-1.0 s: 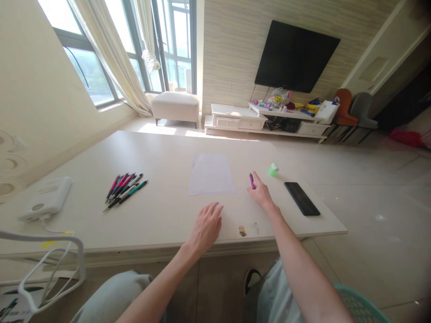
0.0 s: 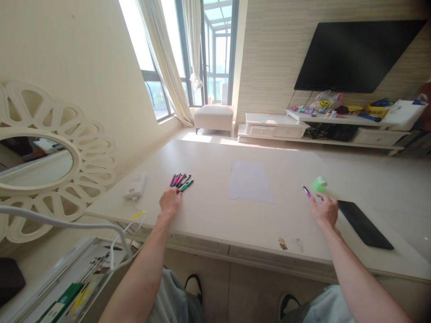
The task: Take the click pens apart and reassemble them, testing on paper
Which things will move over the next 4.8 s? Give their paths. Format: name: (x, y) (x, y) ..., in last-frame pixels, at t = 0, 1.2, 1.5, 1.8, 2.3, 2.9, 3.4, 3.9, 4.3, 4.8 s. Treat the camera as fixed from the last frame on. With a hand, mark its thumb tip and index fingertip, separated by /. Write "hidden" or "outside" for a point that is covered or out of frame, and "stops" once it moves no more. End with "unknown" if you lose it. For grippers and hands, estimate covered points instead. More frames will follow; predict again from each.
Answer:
green click pen (barrel): (186, 186) (259, 203) (254, 210) (254, 214) (252, 212) (249, 212) (248, 213) stops
left hand: (182, 193)/(181, 193) (255, 204)/(253, 203) (252, 213)/(256, 211) (256, 217)/(253, 225) (252, 215)/(252, 217) (250, 214)/(249, 215) (245, 213)/(245, 217) stops
right hand: (312, 196)/(316, 195) (277, 199)/(276, 211) (264, 202)/(266, 217) (261, 205)/(268, 221) (258, 204)/(261, 221) (257, 207)/(257, 221) (253, 214)/(252, 223) (253, 212)/(250, 223) (251, 217)/(248, 221) (251, 217)/(248, 220)

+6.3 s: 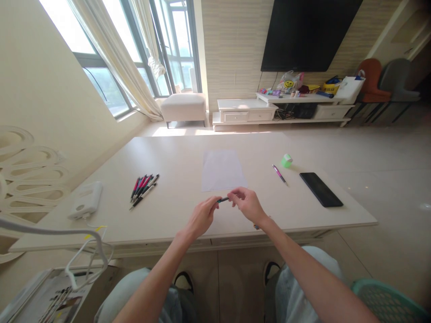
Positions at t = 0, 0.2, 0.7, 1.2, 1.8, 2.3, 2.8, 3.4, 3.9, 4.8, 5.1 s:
green click pen (barrel): (220, 201) (218, 202) (217, 203) (213, 204) (216, 204) (218, 204) (223, 208) (221, 211) (222, 217) (225, 197) (227, 201)
black pen grip with silver tip: (226, 199) (225, 199) (224, 200) (231, 191) (249, 189) (249, 194) stops
thin ink refill: hidden hidden hidden (223, 196) (224, 193) (226, 193) (231, 197) (225, 195) (245, 186) (238, 199) (238, 199)
left hand: (216, 205)/(223, 201) (220, 205)/(223, 203) (221, 204)/(223, 205) (220, 201)/(224, 203) (222, 200)/(225, 202) (224, 201)/(227, 204) (229, 204)/(231, 208) (226, 202)/(229, 206) (227, 203)/(230, 204) (229, 196)/(227, 195) (220, 200)/(219, 200)
right hand: (229, 196)/(228, 197) (229, 196)/(228, 196) (229, 196)/(229, 196) (237, 189)/(239, 182) (252, 190)/(253, 190) (248, 198)/(249, 199) (247, 186)/(247, 188) (238, 194)/(238, 198) (243, 187)/(241, 191) (258, 189)/(255, 192) (267, 198)/(265, 199)

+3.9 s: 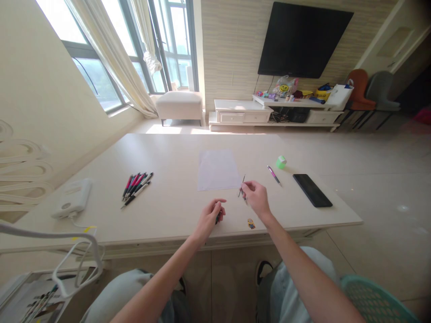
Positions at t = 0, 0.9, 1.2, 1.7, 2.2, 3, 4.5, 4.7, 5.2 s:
green click pen (barrel): (218, 216) (221, 197) (223, 201) (223, 201) (223, 200) (219, 197) (221, 198) (223, 199) (227, 200)
thin ink refill: (242, 186) (234, 199) (234, 199) (234, 199) (234, 199) (235, 185) (221, 186) (226, 187) (231, 190)
left hand: (223, 202)/(227, 203) (225, 196)/(223, 195) (217, 200)/(215, 199) (200, 231)/(199, 232) (228, 203)/(222, 204) (221, 201)/(220, 201) (224, 201)/(223, 201) (226, 203)/(225, 203) (228, 205)/(228, 204)
right hand: (239, 187)/(238, 191) (253, 189)/(251, 192) (262, 198)/(260, 199) (275, 210)/(272, 210) (234, 202)/(237, 204) (234, 193)/(235, 195) (234, 189)/(232, 189) (239, 182)/(235, 179) (241, 179)/(238, 177)

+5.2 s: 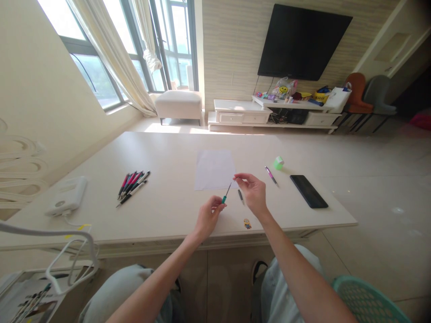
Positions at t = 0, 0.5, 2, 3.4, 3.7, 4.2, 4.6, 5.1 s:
black pen grip with silver tip: (240, 196) hidden (240, 184) (238, 187) (233, 189) (229, 193) (228, 195) hidden
left hand: (225, 205)/(225, 204) (225, 204)/(224, 204) (222, 205)/(222, 204) (216, 201)/(216, 201) stops
right hand: (237, 179)/(235, 176) (231, 184)/(228, 181) (245, 182)/(243, 180) (243, 183)/(242, 183) (237, 187)/(235, 187) (233, 190)/(231, 190) (231, 190)/(234, 194) (236, 186)/(235, 186)

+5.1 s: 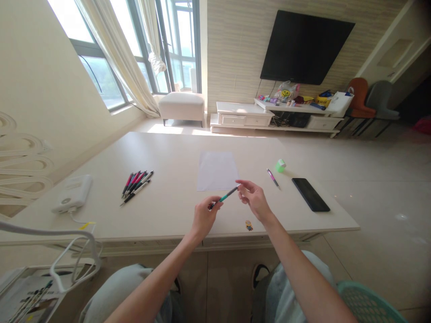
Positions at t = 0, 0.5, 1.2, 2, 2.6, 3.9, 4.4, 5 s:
green click pen (barrel): (223, 198) (224, 199) (225, 199) (226, 203) (225, 195) (263, 180) (252, 177) (251, 182)
left hand: (221, 203)/(222, 201) (222, 203)/(223, 201) (223, 203)/(223, 202) (227, 206)/(227, 207) (224, 199)/(228, 199) (240, 208)/(239, 195) stops
right hand: (239, 188)/(238, 188) (238, 187)/(237, 187) (239, 187)/(237, 188) (234, 187)/(232, 187) (230, 193)/(228, 190) (263, 168)/(255, 170) (243, 172)/(242, 176) (242, 183)/(240, 187)

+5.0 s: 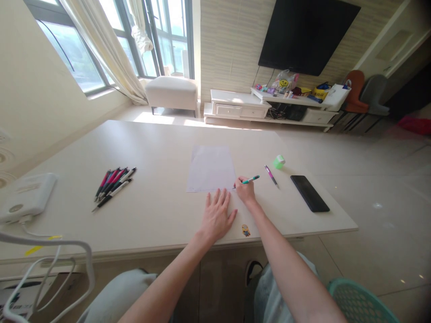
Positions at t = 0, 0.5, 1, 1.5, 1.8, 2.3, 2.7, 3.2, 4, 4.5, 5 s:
green click pen (barrel): (249, 181) (248, 181) (245, 186) (229, 190) (234, 186) (266, 173) (263, 172) (267, 176) stops
white click pen with black grip: (112, 195) (112, 195) (112, 195) (112, 195) (112, 195) (112, 195) (112, 195) (112, 196) (218, 198) (222, 203) (220, 208)
left hand: (236, 211)/(232, 193) (236, 210)/(232, 193) (224, 205)/(227, 197) (238, 217)/(237, 224) (237, 211)/(237, 213) (234, 216)/(234, 213) (174, 195)/(174, 196) (113, 203)/(109, 210) (219, 200)/(221, 189) (216, 212)/(221, 206) (219, 213)/(217, 224)
right hand: (239, 182)/(235, 187) (238, 182)/(236, 187) (237, 188)/(244, 170) (226, 201)/(228, 185) (237, 194)/(235, 195) (269, 180)/(268, 179) (265, 177)/(267, 182) (256, 184)/(258, 190) (228, 203)/(226, 209) (229, 197)/(232, 215) (226, 201)/(234, 218)

